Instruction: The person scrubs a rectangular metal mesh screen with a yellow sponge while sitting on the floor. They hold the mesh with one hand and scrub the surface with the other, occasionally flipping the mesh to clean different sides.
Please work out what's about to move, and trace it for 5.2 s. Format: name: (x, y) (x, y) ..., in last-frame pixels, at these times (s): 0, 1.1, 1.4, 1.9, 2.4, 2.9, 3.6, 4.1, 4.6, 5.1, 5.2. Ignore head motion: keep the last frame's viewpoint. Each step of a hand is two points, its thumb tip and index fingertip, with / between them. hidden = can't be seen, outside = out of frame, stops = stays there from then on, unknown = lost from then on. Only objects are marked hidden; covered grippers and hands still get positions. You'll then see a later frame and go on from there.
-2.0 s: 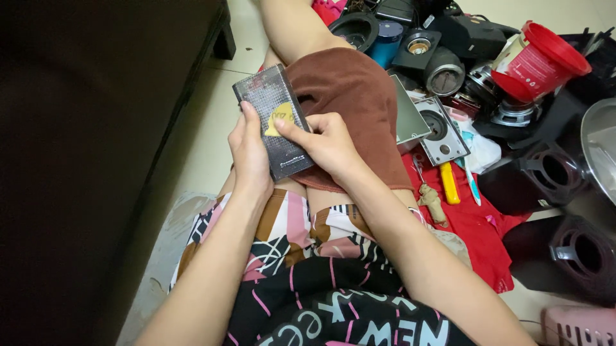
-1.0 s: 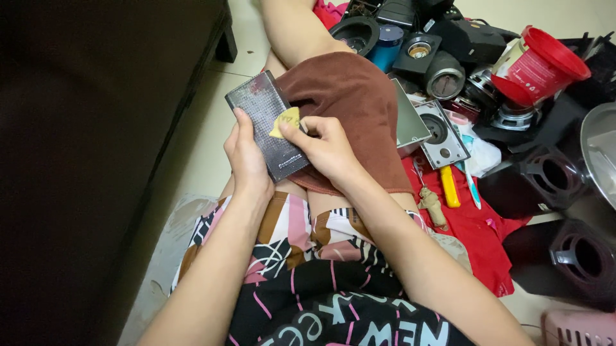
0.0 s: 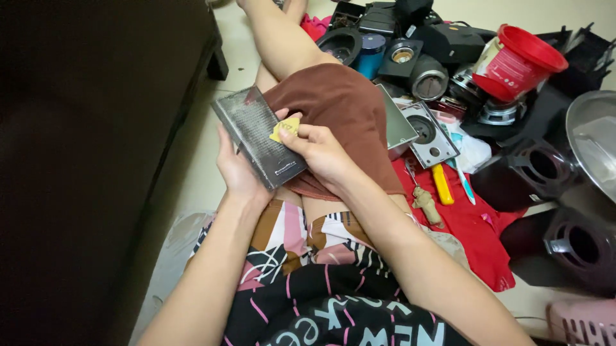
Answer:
rectangular metal mesh grille: (260, 137) (260, 142) (258, 141) (263, 143) (259, 142) (264, 138) (273, 142) (276, 142) (272, 145) (290, 157) (290, 156)
small yellow scrubbing pad: (286, 129) (275, 173) (273, 142) (270, 152) (268, 151) (264, 146) (278, 124) (277, 122) (261, 147) (305, 114) (298, 119)
left hand: (215, 123)/(268, 106) (214, 121)/(269, 112) (211, 128)/(273, 113) (214, 120)/(281, 114) (212, 119)/(275, 113) (223, 113)/(279, 114) (230, 110)/(284, 115) (239, 114)/(288, 119) (235, 109)/(288, 117) (259, 115)/(304, 132) (257, 115)/(304, 131)
right hand: (280, 130)/(278, 134) (274, 182)/(273, 149) (269, 148)/(274, 144) (269, 159)/(274, 147) (268, 158)/(272, 147) (265, 153)/(270, 146) (273, 128)/(273, 148) (272, 125)/(274, 149) (258, 153)/(300, 91) (301, 114)/(304, 98) (294, 120)/(301, 94)

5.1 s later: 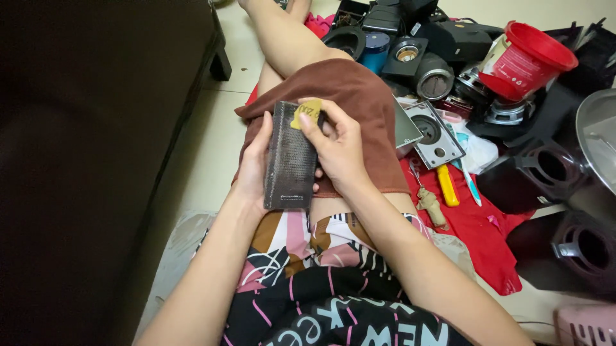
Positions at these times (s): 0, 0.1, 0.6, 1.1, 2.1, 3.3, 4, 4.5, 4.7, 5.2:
small yellow scrubbing pad: (307, 112) (300, 118) (305, 113) (289, 123) (283, 129) (277, 136) (274, 142) (302, 108) (290, 119) (294, 127)
left hand: (261, 113)/(306, 131) (259, 114)/(305, 130) (259, 114)/(305, 131) (258, 111)/(306, 131) (259, 114)/(306, 129) (256, 112)/(295, 131) (278, 126)/(297, 138) (303, 136)/(307, 141) stops
right hand: (302, 113)/(305, 97) (295, 119)/(303, 92) (303, 114)/(301, 100) (287, 125)/(300, 96) (280, 132)/(298, 94) (274, 145)/(290, 100) (271, 150)/(288, 102) (304, 109)/(299, 97) (287, 124)/(289, 98) (291, 119)/(298, 118)

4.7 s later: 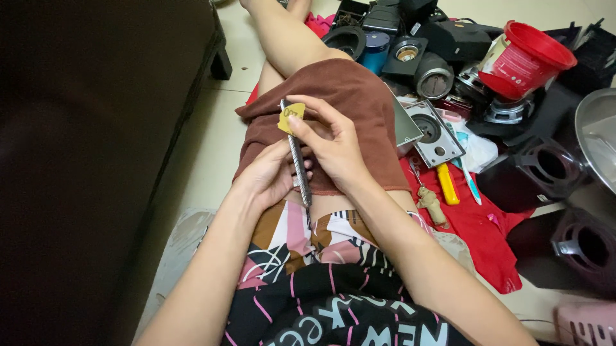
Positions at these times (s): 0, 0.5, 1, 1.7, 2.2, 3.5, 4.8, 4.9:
rectangular metal mesh grille: (295, 154) (294, 154) (292, 152) (297, 122) (324, 104) (333, 106) (346, 115) (351, 123)
small yellow scrubbing pad: (291, 117) (295, 125) (298, 126) (306, 111) (335, 101) (346, 103) (364, 113) (370, 119)
brown towel: (356, 118) (356, 118) (356, 118) (356, 118) (322, 74) (324, 51) (308, 126) (323, 111)
left hand: (301, 134)/(304, 140) (302, 134)/(304, 142) (293, 129)/(302, 142) (301, 97)/(287, 114) (279, 110)/(258, 119) (230, 80)/(234, 76) (299, 120)/(287, 110) (313, 123)/(298, 97)
right hand: (287, 122)/(290, 96) (292, 118)/(298, 117) (293, 118)/(296, 123) (307, 112)/(315, 101) (339, 102)/(342, 96) (346, 107)/(355, 100) (368, 112)/(377, 109) (372, 120)/(383, 115)

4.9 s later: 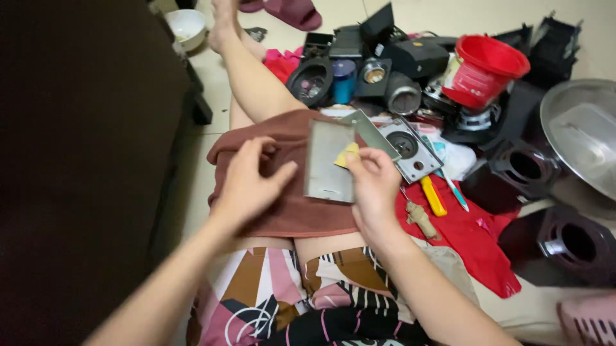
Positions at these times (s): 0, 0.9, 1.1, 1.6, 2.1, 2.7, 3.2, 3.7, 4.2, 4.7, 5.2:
rectangular metal mesh grille: (330, 161) (304, 130) (282, 167) (262, 179) (287, 166) (295, 150) (342, 144) (381, 105) (353, 132) (310, 156) (284, 186)
small yellow scrubbing pad: (347, 155) (318, 125) (295, 155) (279, 162) (303, 151) (312, 142) (349, 137) (397, 102) (368, 125) (324, 142) (297, 174)
brown towel: (295, 185) (269, 221) (271, 231) (295, 234) (291, 228) (281, 219) (304, 205) (297, 193) (275, 210) (227, 225) (227, 225)
left hand: (293, 170)/(275, 146) (270, 227)/(252, 198) (260, 242)/(228, 204) (246, 213)/(217, 205) (231, 198)/(205, 175) (220, 202)/(213, 175) (221, 212)/(224, 190) (211, 229)/(213, 202) (358, 256)/(347, 246) (290, 229)/(286, 221) (224, 174)/(230, 173)
right hand: (349, 155)/(359, 149) (317, 127)/(327, 120) (295, 155)/(304, 146) (280, 161)/(286, 148) (306, 150)/(312, 141) (314, 140)/(323, 133) (343, 139)/(354, 129) (391, 100)/(408, 92) (364, 125)/(377, 117) (318, 144)/(329, 133) (292, 176)/(298, 166)

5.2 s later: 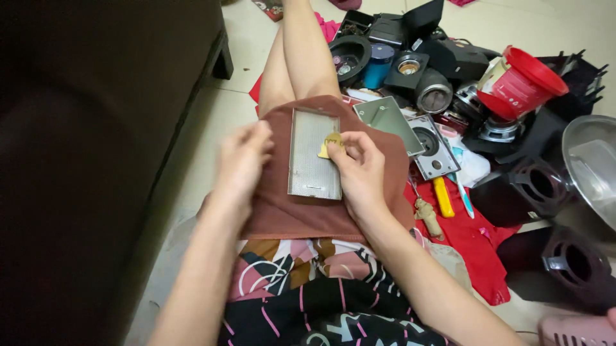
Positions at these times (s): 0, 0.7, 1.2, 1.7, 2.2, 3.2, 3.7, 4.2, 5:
rectangular metal mesh grille: (316, 154) (303, 159) (302, 157) (303, 157) (302, 157) (303, 156) (301, 156) (309, 159) (317, 161)
small yellow scrubbing pad: (331, 145) (306, 165) (303, 171) (306, 171) (311, 163) (313, 159) (312, 159) (320, 154) (325, 142)
left hand: (264, 125)/(263, 129) (287, 149)/(296, 144) (285, 145)/(297, 144) (285, 147)/(297, 144) (285, 145)/(297, 142) (285, 147)/(295, 142) (285, 147)/(297, 142) (292, 147)/(305, 145) (301, 149)/(315, 144)
right hand: (326, 146)/(334, 137) (303, 157)/(310, 158) (295, 174)/(305, 173) (301, 167)/(312, 169) (301, 161)/(306, 158) (304, 159)/(307, 156) (305, 158)/(307, 155) (307, 152)/(309, 147) (317, 142)/(353, 115)

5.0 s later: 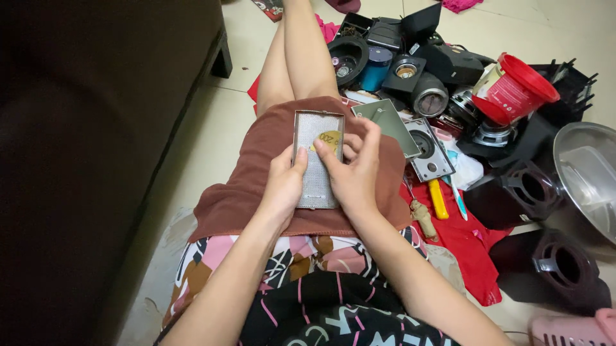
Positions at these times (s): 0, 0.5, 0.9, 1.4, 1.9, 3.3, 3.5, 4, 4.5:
small yellow scrubbing pad: (326, 141) (327, 140) (327, 133) (318, 146) (319, 147) (317, 151) stops
left hand: (302, 148)/(316, 144) (309, 152)/(322, 145) (317, 156)/(329, 152) (305, 151)/(322, 155) (297, 147)/(320, 153) (294, 143)/(317, 156) (297, 144)/(318, 157) (296, 143)/(316, 160) (289, 142)/(313, 155)
right hand: (318, 141)/(355, 115) (318, 141)/(325, 137) (327, 129)/(331, 136) (314, 140)/(327, 142) (315, 140)/(323, 142) (312, 144)/(320, 140) (311, 143)/(320, 137) (307, 148)/(319, 139) (309, 146)/(317, 142)

